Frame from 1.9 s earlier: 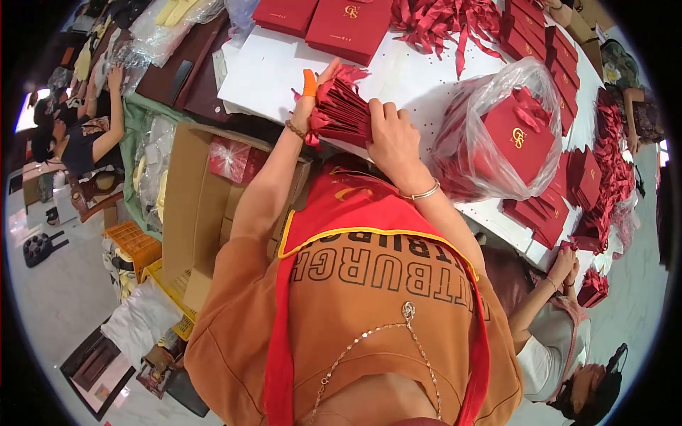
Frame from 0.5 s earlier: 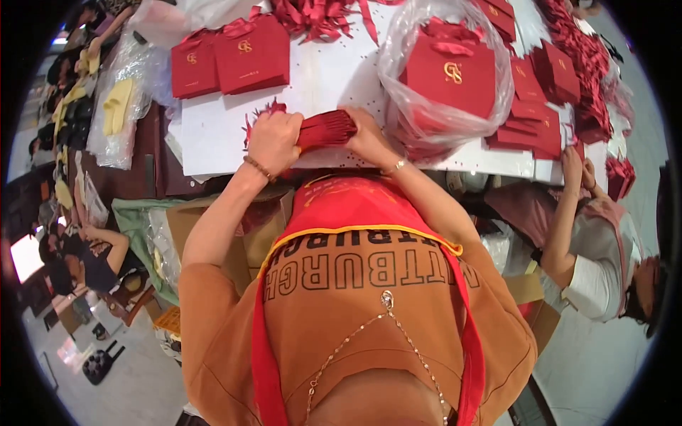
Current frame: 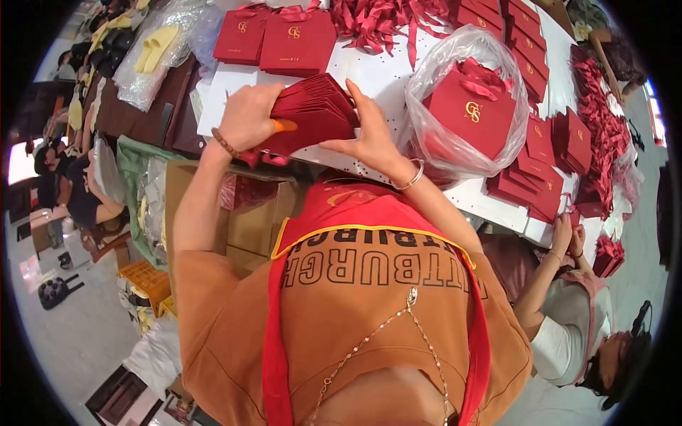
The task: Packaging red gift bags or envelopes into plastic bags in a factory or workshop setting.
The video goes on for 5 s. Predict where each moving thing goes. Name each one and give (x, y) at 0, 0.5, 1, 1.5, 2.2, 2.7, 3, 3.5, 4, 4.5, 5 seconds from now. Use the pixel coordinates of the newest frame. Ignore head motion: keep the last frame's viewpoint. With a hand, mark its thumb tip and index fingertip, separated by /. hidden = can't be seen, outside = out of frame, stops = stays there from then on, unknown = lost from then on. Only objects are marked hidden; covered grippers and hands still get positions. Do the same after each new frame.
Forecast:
stack of red gift bags: (304, 113) (286, 129) (262, 112) (290, 114) (305, 107) (325, 84) (342, 131) (338, 140) (342, 137) (311, 146) (319, 144)
left hand: (293, 124)/(281, 100) (283, 140)/(280, 108) (259, 148)/(252, 123) (278, 141)/(279, 124) (294, 128)/(291, 93) (204, 68)/(201, 32) (345, 189)/(366, 106) (317, 171)/(306, 117) (307, 159)/(311, 109) (310, 160)/(316, 114) (316, 152)/(330, 108)
right hand: (324, 141)/(345, 84) (311, 122)/(299, 98) (285, 125)/(292, 92) (304, 132)/(309, 83) (313, 113)/(342, 73) (340, 114)/(355, 67) (296, 140)/(292, 131) (298, 154)/(298, 146) (301, 151)/(302, 146) (331, 150)/(326, 135) (337, 156)/(347, 120)

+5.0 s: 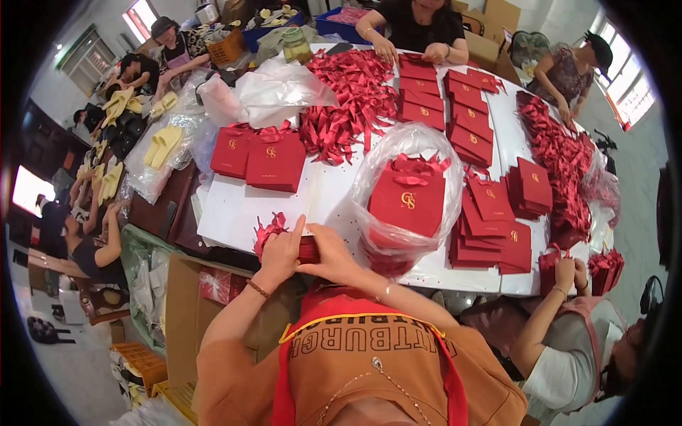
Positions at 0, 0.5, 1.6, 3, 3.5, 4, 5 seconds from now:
stack of red gift bags: (296, 247) (300, 240) (399, 205) (398, 210) (392, 213) (400, 217) (404, 219)
clear plastic bag: (405, 198) (405, 198) (405, 198) (405, 198) (405, 198) (412, 215) (383, 194)
left hand: (296, 254)/(303, 217) (289, 241)/(292, 226) (383, 184)/(386, 184) (397, 195)/(374, 176) (399, 194)/(369, 177) (363, 233)/(358, 227) (425, 193)/(423, 162)
right hand: (311, 257)/(318, 226) (315, 255)/(318, 224) (398, 247)/(398, 223) (401, 223)/(403, 210) (390, 227)/(396, 180) (395, 231)/(396, 186) (401, 228)/(404, 178)

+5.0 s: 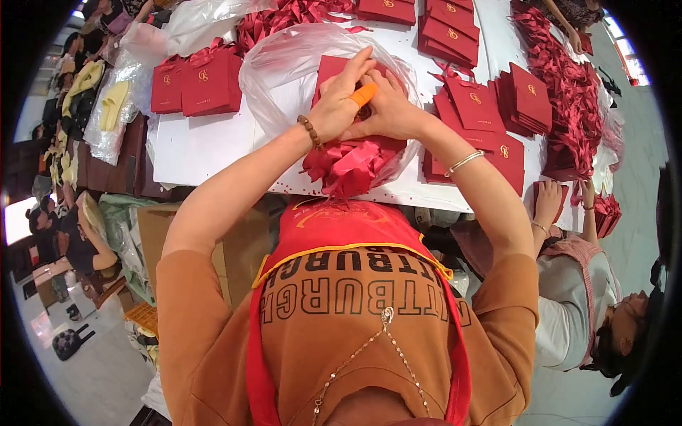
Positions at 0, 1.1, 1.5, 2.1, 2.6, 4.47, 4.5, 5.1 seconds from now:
stack of red gift bags: (350, 122) (356, 118) (351, 106) (357, 116) (348, 118) (360, 122) (358, 120) (349, 105)
stack of red gift bags: (210, 83) (210, 83) (210, 83) (210, 83) (210, 83) (226, 106) (227, 105) (164, 62)
clear plastic bag: (320, 96) (361, 84) stops
left hand: (373, 88)/(368, 51) (373, 109)/(376, 78) (379, 115)/(379, 75) (360, 101)/(371, 66) (185, 104)/(177, 104) (227, 121)/(212, 96) (225, 120)/(210, 97) (116, 82)/(128, 58)
right hand: (348, 134)/(347, 73) (447, 35)/(438, 32) (350, 117)/(357, 91) (344, 127)/(366, 99) (349, 139)/(363, 95) (357, 138)/(374, 97) (352, 136)/(370, 95) (331, 132)/(359, 98)

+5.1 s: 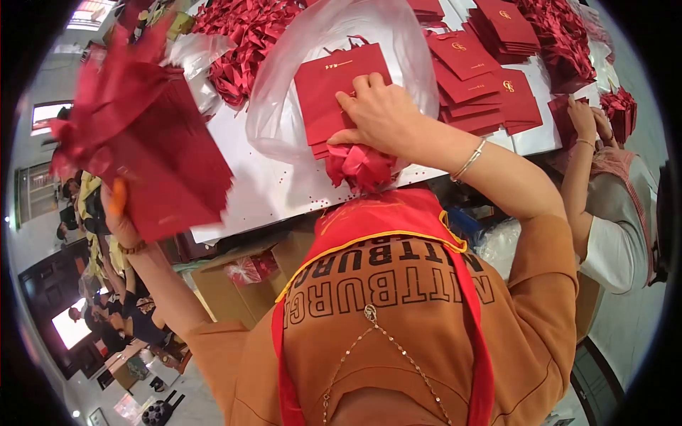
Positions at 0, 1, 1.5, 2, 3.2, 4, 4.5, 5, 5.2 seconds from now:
stack of red gift bags: (343, 106) (364, 166) (357, 163) (369, 164) (360, 158) stops
stack of red gift bags: (155, 144) (328, 87) (328, 74) (335, 86) (338, 90) (342, 93) (349, 88) (345, 79) (341, 80)
clear plastic bag: (341, 85) (341, 85) (341, 85) (341, 85) (386, 73) (398, 62) (321, 29) (359, 75) (359, 75)
left hand: (119, 180)/(120, 155) (283, 92)/(301, 89) (268, 78)/(294, 73) (287, 90)/(307, 90) (305, 91)/(307, 86) (321, 87)/(291, 78) (325, 88)/(296, 81) (319, 79)/(298, 66) (312, 75)/(283, 64)
right hand: (338, 140)/(349, 97) (347, 143)/(341, 101) (354, 154)/(352, 112) (371, 148)/(356, 96) outside (393, 17)/(386, 25) outside (355, 21)/outside (399, 66)/(428, 12)

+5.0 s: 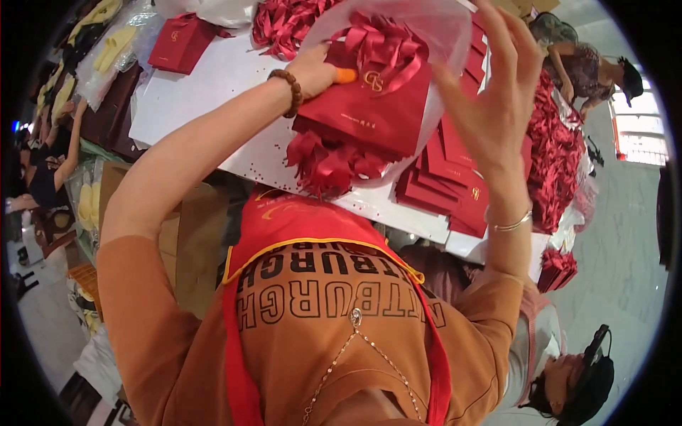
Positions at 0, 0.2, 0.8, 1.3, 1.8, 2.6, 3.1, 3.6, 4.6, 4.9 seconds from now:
stack of red gift bags: (368, 94) (362, 91) (368, 91) (380, 85) (369, 103) (358, 92) (354, 93) stops
clear plastic bag: (394, 91) (394, 91) (394, 128) (397, 111) (397, 111) (397, 111) (397, 111) (371, 113) (336, 132) (344, 127)
left hand: (347, 77)/(340, 55) (344, 70)/(329, 44) (357, 67)/(333, 46) (354, 64)/(340, 46) (356, 77)/(340, 56) (348, 72)/(341, 59) (323, 72)/(331, 69) (293, 107)/(313, 82) (300, 75)/(321, 64) (384, 80)/(376, 57)
right hand: (431, 61)/(475, 3) (422, 117)/(478, 99) (394, 172)/(406, 159) (478, 173)/(499, 138) (386, 97)/(380, 78) (350, 146)/(367, 77) (344, 139)/(359, 85) (350, 140)/(363, 84) (342, 135)/(355, 82) (339, 137)/(355, 84)

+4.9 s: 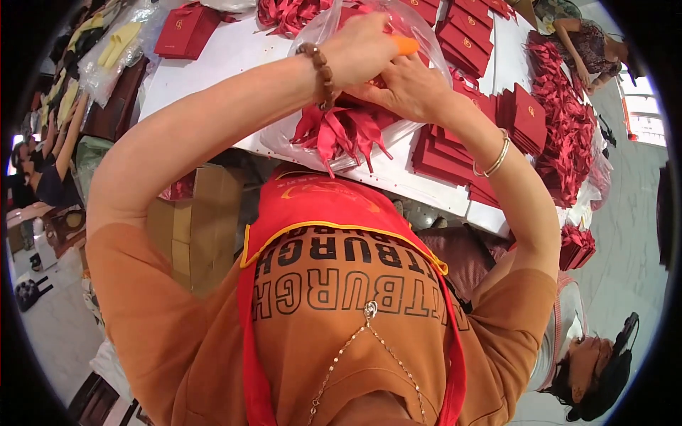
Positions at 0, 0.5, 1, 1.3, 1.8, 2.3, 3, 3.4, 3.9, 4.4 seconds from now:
stack of red gift bags: (368, 59) (363, 57) (367, 57) (362, 57) (362, 70) (374, 70) (362, 63) (368, 77) (389, 74) (389, 78)
stack of red gift bags: (185, 32) (185, 32) (185, 32) (185, 32) (185, 32) (185, 32) (185, 32) (185, 32) (205, 42) (203, 46)
left hand: (394, 36)/(385, 18) (362, 42)/(361, 48) (360, 40)/(352, 46) (364, 40)/(374, 19) (357, 56)/(340, 25) (379, 74)/(375, 37) (366, 63)/(368, 32) (225, 1)/outside (187, 40)/(185, 43) (193, 45)/(194, 44)
right hand: (353, 95)/(366, 48) (345, 94)/(361, 46) (400, 59)/(427, 27) (398, 49)/(420, 43) (385, 67)/(409, 39) (387, 75)/(403, 47) (363, 90)/(376, 37) (376, 112)/(375, 55) (393, 120)/(392, 60) (384, 123)/(385, 59)

